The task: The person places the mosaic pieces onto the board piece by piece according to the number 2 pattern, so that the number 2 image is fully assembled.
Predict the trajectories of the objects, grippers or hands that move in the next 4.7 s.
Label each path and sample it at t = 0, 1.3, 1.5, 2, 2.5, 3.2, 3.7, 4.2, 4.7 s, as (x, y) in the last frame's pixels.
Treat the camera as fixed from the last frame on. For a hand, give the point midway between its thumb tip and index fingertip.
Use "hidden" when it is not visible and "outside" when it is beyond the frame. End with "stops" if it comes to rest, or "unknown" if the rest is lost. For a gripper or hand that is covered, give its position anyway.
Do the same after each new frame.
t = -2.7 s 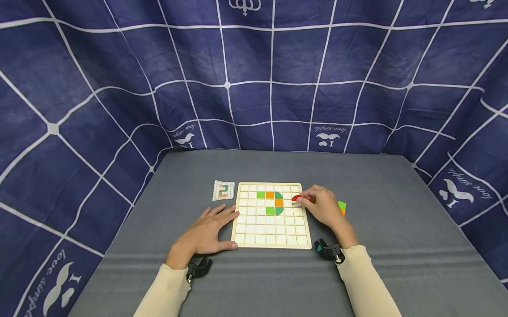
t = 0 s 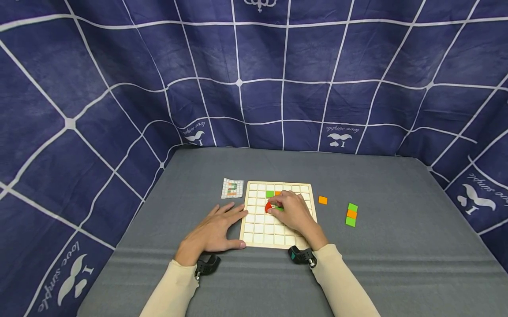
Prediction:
right hand: (265, 209) (267, 211) (267, 211) (267, 211) (268, 211) (277, 196) (299, 185) (321, 187) (322, 197)

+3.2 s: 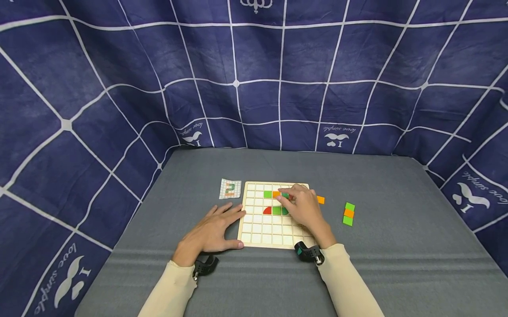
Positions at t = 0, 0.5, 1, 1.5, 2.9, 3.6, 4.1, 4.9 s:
orange square mosaic tile: (321, 200) (321, 200) (321, 200) (321, 200) (321, 197) (316, 189) (306, 189) (284, 201)
right hand: (275, 196) (297, 185) (318, 187) (319, 197) (320, 200) (314, 192) (303, 193) (280, 205)

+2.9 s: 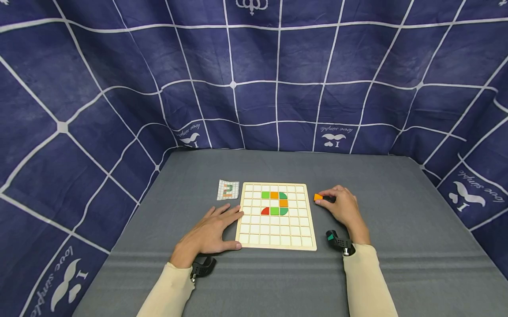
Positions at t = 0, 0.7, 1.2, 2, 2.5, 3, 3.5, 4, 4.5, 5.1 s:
orange square mosaic tile: (318, 197) (313, 189) (303, 189) (282, 201) (271, 212) (265, 217) stops
right hand: (317, 200) (312, 192) (301, 193) (278, 206) (267, 216) (261, 221) stops

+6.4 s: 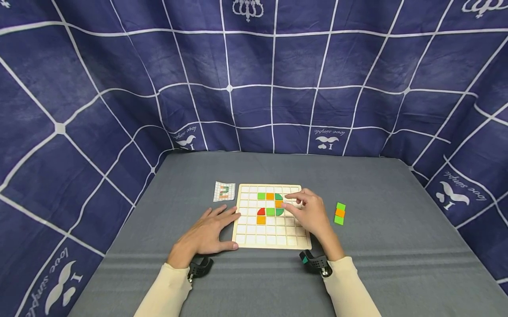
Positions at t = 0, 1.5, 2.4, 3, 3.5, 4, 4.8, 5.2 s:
light green square mosaic tile: (339, 220) (339, 220) (339, 219) (340, 219) (340, 219) (340, 215) (331, 205) (317, 198)
right hand: (282, 203) (340, 222) (341, 224) (342, 224) (343, 224) (343, 221) (333, 210) (319, 203)

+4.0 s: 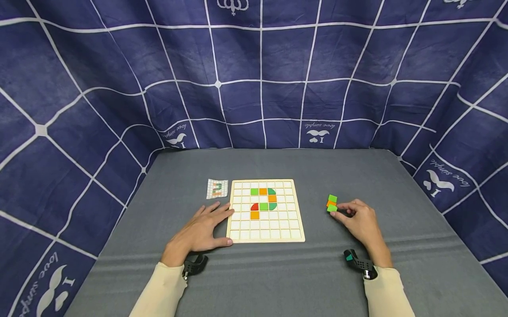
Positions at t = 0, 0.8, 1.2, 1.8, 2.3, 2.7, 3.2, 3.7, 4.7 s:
light green square mosaic tile: (332, 208) (323, 198) (308, 192) (288, 198) (273, 207) (262, 214) (255, 221) stops
right hand: (335, 214) (325, 202) (310, 196) (288, 203) (273, 212) (261, 219) (253, 225) stops

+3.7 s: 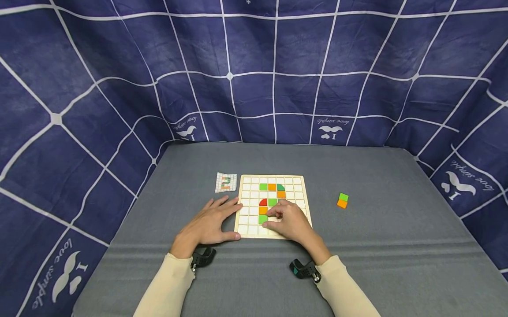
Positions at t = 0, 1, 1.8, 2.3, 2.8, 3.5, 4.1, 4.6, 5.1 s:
right hand: (262, 224) (262, 224) (263, 225) (270, 218) (290, 205) (322, 195) (340, 199) (346, 203) (346, 205)

